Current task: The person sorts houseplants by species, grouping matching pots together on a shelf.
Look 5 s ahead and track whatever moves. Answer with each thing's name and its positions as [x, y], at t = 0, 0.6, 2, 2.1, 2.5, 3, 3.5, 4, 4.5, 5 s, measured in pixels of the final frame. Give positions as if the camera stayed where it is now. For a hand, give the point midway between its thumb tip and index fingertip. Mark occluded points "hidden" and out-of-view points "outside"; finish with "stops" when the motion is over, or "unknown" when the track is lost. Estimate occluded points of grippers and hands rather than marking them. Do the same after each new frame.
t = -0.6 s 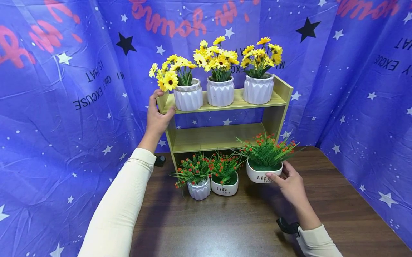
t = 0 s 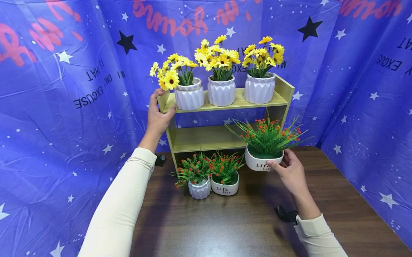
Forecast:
red-flowered plant in white oval Life pot: [264, 153] [257, 144] [251, 128] stops
red-flowered plant in white oval Life pot: [225, 181] [225, 181] [225, 181] [225, 181] [225, 181] [225, 181] [225, 181] [225, 181] [225, 180] [231, 176]
right hand: [274, 153] [268, 143] [259, 126] [258, 126] [262, 125] [267, 146] [254, 171] [235, 179] [231, 180] [239, 174]

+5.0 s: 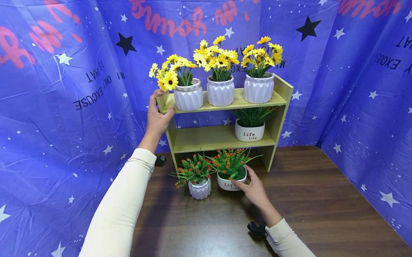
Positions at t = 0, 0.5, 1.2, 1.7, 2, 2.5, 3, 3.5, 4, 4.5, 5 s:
red-flowered plant in white oval Life pot: [231, 176] [235, 163] [227, 144] [222, 141] [221, 139] [219, 137] [218, 133] [219, 131] stops
right hand: [239, 173] [246, 163] [237, 143] [231, 139] [228, 136] [228, 133] [226, 129] [227, 125] [230, 125] [236, 135] [220, 171]

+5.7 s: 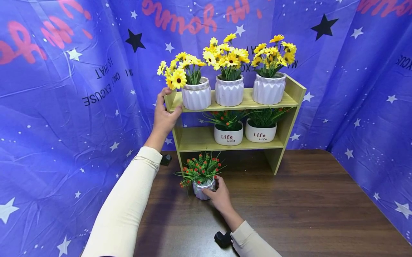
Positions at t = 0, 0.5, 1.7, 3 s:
red-flowered plant in white ribbed pot: [203, 183] [203, 183] [208, 168] [197, 137]
right hand: [208, 184] [206, 184] [211, 170] [200, 136]

